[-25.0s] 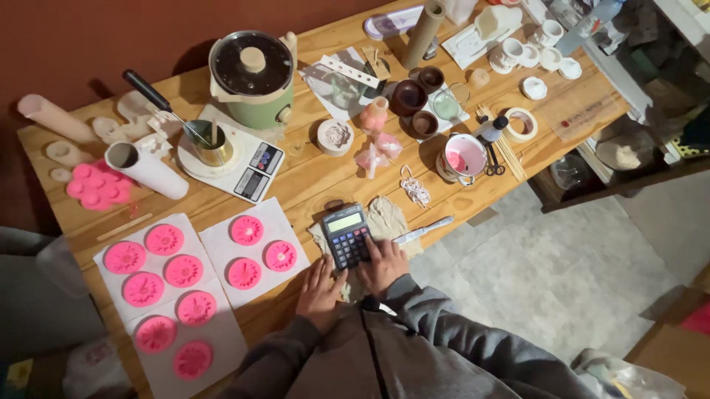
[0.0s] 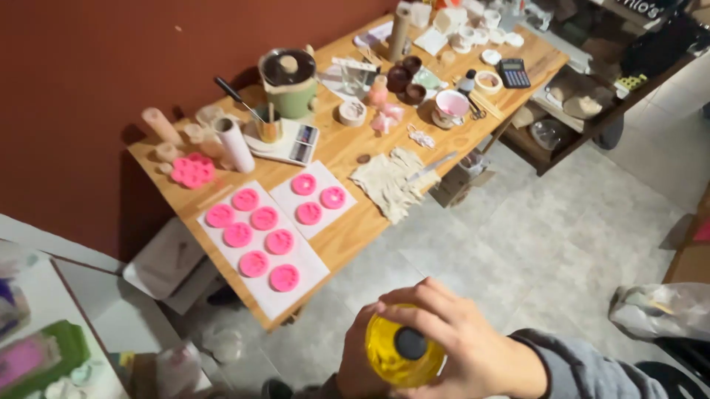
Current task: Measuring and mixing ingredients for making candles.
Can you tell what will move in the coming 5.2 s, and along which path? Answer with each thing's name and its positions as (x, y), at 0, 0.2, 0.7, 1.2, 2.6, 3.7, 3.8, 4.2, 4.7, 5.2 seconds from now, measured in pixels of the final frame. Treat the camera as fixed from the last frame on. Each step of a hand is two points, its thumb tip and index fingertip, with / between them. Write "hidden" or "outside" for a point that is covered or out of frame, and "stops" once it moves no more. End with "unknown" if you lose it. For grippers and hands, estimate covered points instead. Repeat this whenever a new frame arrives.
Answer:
round bottle of yellow oil: (404, 348) (462, 300) (436, 167) (413, 124) (418, 96) (416, 101) (416, 101) (426, 93) (441, 97) (424, 90)
black bottle cap: (410, 342) (473, 295) (444, 164) (424, 107) (427, 80) hidden hidden hidden hidden hidden
left hand: (389, 326)/(397, 309) (463, 313)/(442, 269) (443, 182)/(423, 158) (431, 145)/(405, 122) (436, 116)/(407, 86) (433, 119)/(398, 92) (434, 115)/(398, 91) (447, 106)/(419, 80) (451, 119)/(436, 77) (451, 98)/(418, 74)
right hand: (392, 380)/(378, 310) (458, 323)/(449, 262) (433, 181)/(428, 137) (417, 115)/(414, 100) (422, 87)/(429, 71) (417, 87)/(433, 69) (410, 94)/(439, 78) (427, 78)/(436, 72) (446, 83)/(440, 76) (420, 74)/(436, 69)

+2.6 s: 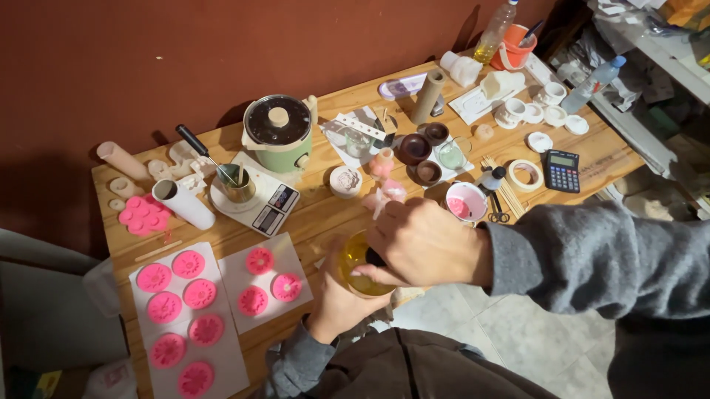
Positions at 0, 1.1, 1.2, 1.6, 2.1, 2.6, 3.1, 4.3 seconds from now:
round bottle of yellow oil: (364, 266) (363, 265) (364, 265) (367, 277) (380, 299) (365, 271) (376, 292) (384, 269)
black bottle cap: (375, 256) hidden hidden hidden hidden hidden hidden (429, 213)
left hand: (392, 288)/(358, 239) (393, 281)/(345, 240) (394, 278)/(344, 243) (402, 294)/(368, 246) (395, 325)/(393, 251) (411, 283)/(363, 246) (405, 310)/(384, 247) (405, 297)/(380, 241)
right hand: (361, 268)/(384, 240) (360, 258)/(395, 232) (351, 262)/(404, 243) (366, 267)/(385, 256) (382, 299)/(382, 274) (362, 250)/(392, 243) (379, 298)/(379, 268) (433, 241)/(415, 206)

